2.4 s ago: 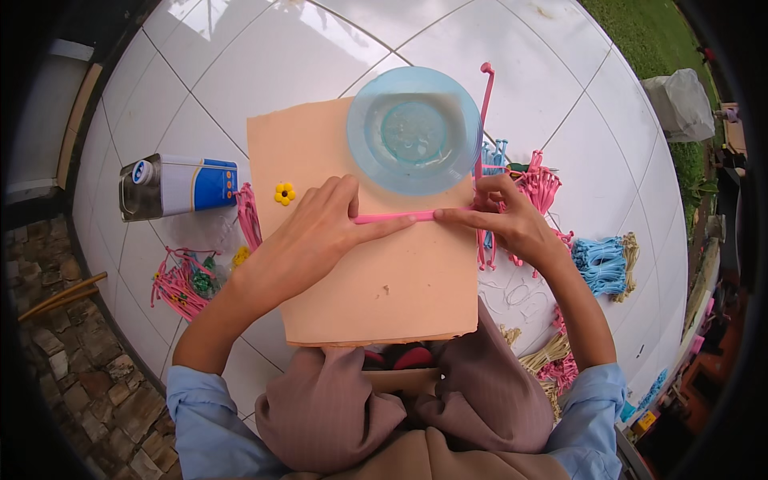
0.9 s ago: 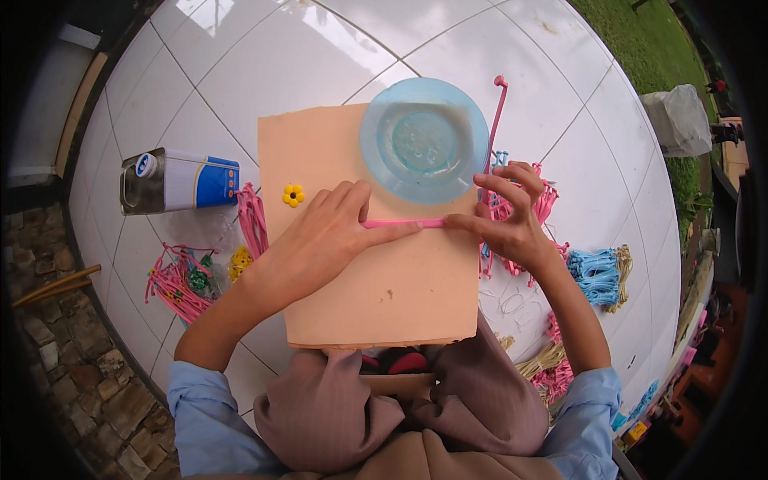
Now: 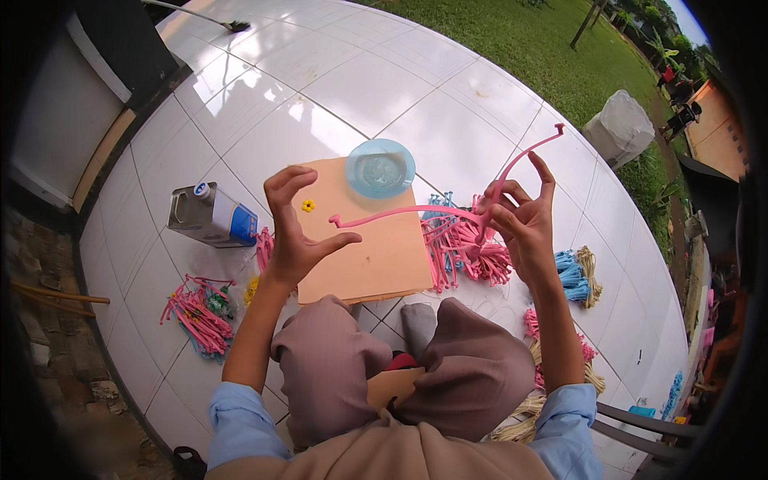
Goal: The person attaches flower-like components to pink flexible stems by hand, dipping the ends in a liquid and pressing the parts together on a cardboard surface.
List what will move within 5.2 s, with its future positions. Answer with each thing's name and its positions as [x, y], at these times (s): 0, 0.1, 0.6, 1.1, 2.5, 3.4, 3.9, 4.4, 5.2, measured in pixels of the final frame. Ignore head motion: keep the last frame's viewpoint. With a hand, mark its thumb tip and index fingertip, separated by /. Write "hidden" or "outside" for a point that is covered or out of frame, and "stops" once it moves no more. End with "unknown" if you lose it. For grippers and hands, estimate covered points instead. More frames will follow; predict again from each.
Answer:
pink flexible straps: [478, 218] [501, 187] [544, 218] [522, 252] [435, 238] [431, 240] [435, 256] [429, 265] [417, 216]
left hand: [359, 232]/[306, 170] [393, 245]/[392, 251] [514, 231]/[503, 215] [511, 253]/[497, 265] [431, 247]/[429, 211] [371, 211]/[396, 222] [401, 270]/[410, 259] [389, 273]/[398, 279] [377, 222]/[379, 217]
right hand: [490, 207]/[525, 157] [519, 172]/[553, 121] [523, 260]/[545, 180] [528, 229]/[506, 205] [458, 242]/[444, 212] [485, 247]/[457, 225] [471, 260]/[455, 228] [467, 260]/[456, 247] [435, 221]/[432, 197]

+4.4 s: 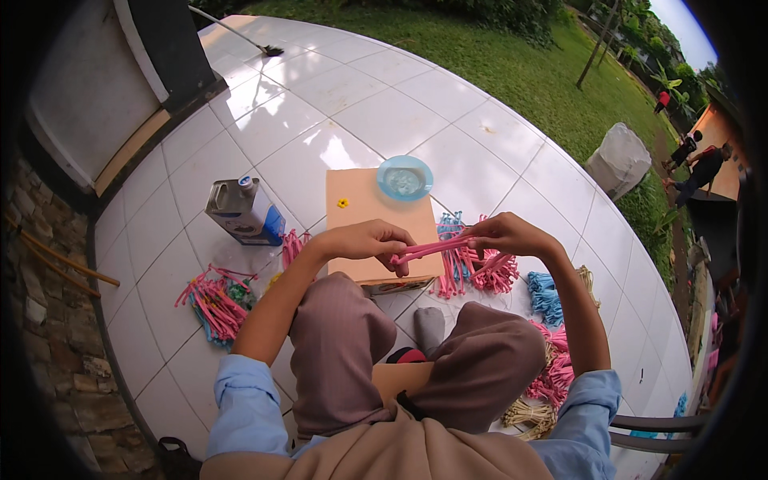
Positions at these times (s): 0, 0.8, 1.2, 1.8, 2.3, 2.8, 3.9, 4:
pink flexible straps: [442, 246] [430, 219] [425, 216] [424, 217] [418, 219] stops
left hand: [411, 247]/[416, 257] [398, 221]/[399, 218] [388, 225]/[392, 217] [384, 225]/[387, 220] [382, 226]/[389, 218] [384, 225]/[394, 217] [386, 231]/[405, 216] [386, 231]/[405, 216]
right hand: [472, 243]/[463, 236] [445, 225]/[443, 206] [438, 219]/[443, 205] [438, 229]/[441, 208] [441, 236]/[421, 217] [442, 235]/[418, 219] [423, 219]/[417, 179] [423, 219]/[416, 179]

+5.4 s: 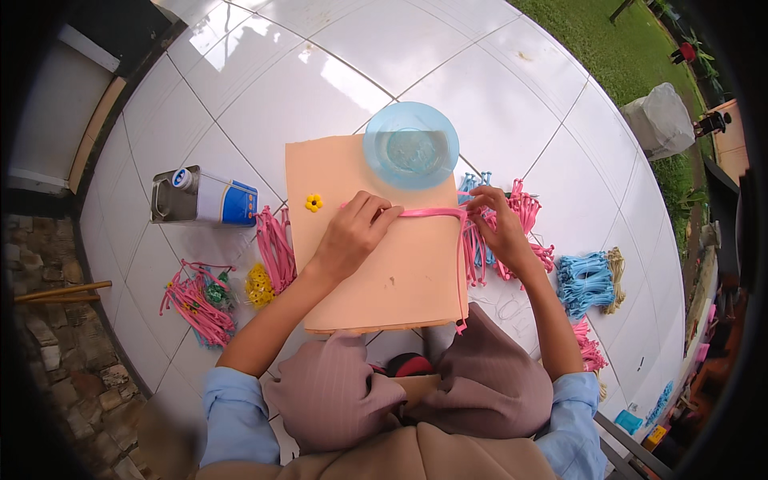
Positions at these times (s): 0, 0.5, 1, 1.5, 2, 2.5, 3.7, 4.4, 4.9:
pink flexible straps: [446, 212] [571, 340] [200, 214] [278, 243] hidden hidden hidden hidden hidden
pink flexible straps: hidden hidden hidden hidden hidden hidden [586, 245] [541, 271] [558, 290]
left hand: [380, 223]/[400, 209] [183, 221]/[178, 184] [243, 282]/[223, 160] [274, 250]/[263, 234] [215, 257]/[215, 230] [521, 233]/[520, 218] [592, 271]/[588, 232] [516, 295]/[532, 275] [513, 297]/[506, 279]
right hand: [473, 220]/[474, 194] [574, 322]/[651, 284] unknown

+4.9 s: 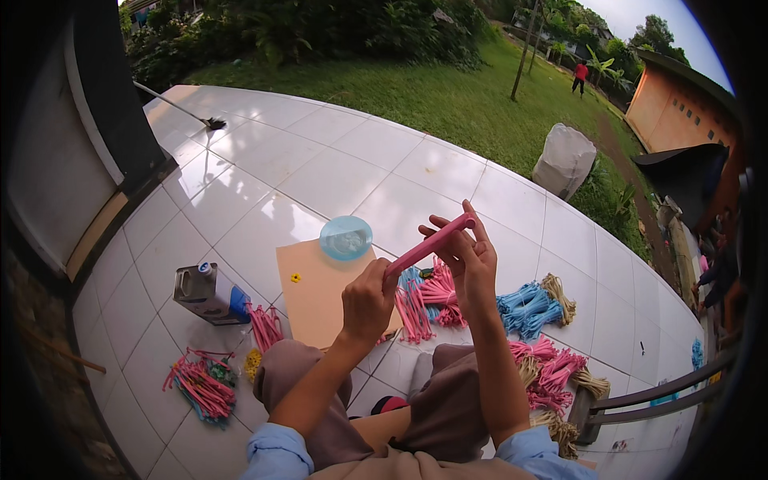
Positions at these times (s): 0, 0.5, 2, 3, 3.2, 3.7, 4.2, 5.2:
pink flexible straps: [414, 256] [414, 273] [383, 278] stops
left hand: [395, 269]/[393, 267] [408, 260]/[410, 264] [326, 300]/[347, 291] [322, 302]/[347, 291] [323, 301]/[351, 289] [348, 305]/[361, 285] stops
right hand: [457, 228]/[464, 205] [432, 257]/[433, 239] [389, 252]/[388, 255] [378, 253]/[387, 264] [377, 255]/[391, 262] [381, 258]/[398, 246] [384, 267]/[397, 252] [390, 257]/[362, 247]

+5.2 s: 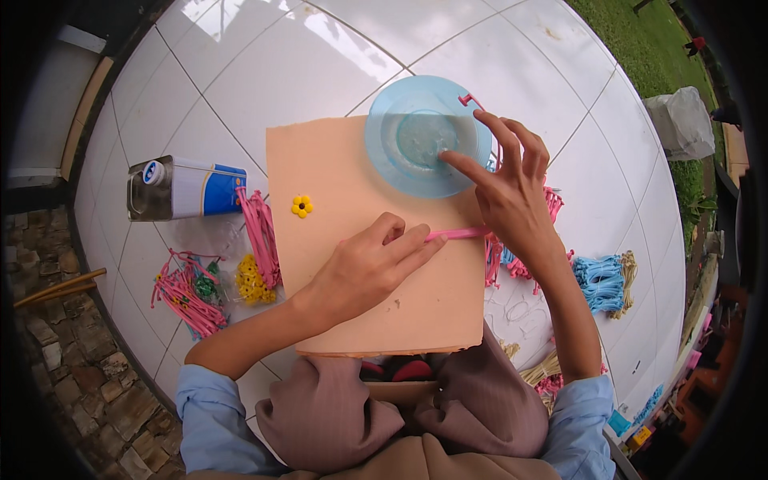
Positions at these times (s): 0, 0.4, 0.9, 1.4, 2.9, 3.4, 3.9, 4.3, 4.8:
pink flexible straps: [468, 233] [472, 232] [481, 216] [478, 229] [608, 416] [580, 358] [525, 279] [471, 218] [468, 217]
left hand: [401, 265]/[435, 237] [402, 265]/[436, 236] [409, 271]/[440, 235] [407, 246]/[423, 231] [582, 453]/[587, 412] unknown
right hand: [496, 185]/[453, 156] [487, 206]/[471, 194] [483, 225]/[461, 232] [487, 227]/[520, 209] [650, 408]/[658, 344] [598, 360]/[594, 318] [528, 304]/[527, 234] [487, 236]/[490, 181] [480, 234]/[484, 194]

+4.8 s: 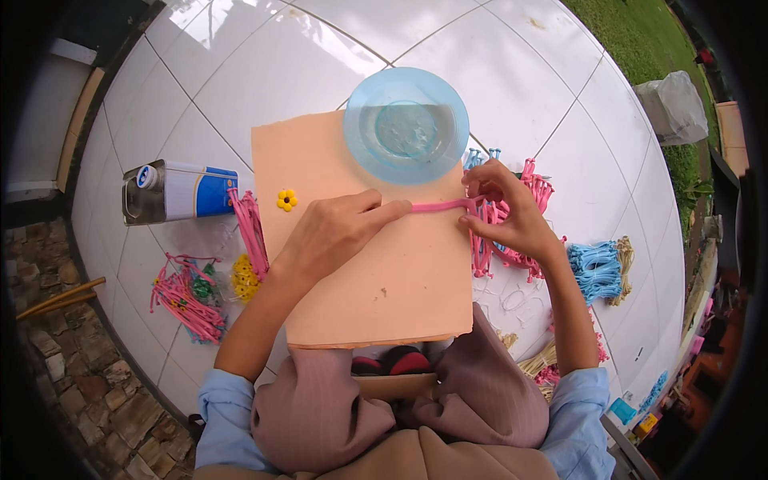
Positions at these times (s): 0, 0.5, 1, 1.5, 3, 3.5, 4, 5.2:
pink flexible straps: [451, 205] [447, 206] [441, 205] [461, 228] [256, 227] hidden hidden hidden
left hand: [388, 223]/[398, 208] [393, 226]/[410, 205] [394, 223]/[411, 203] [420, 240]/[431, 225] [238, 229]/[243, 217] [262, 438]/[373, 274] [477, 242]/[479, 226] [638, 396]/[687, 352]
right hand: [466, 222]/[467, 181] [473, 223]/[442, 211] [471, 223]/[437, 206] [487, 233]/[503, 190] [271, 243]/[273, 209] [591, 335]/[675, 158] [495, 247]/[505, 218] unknown

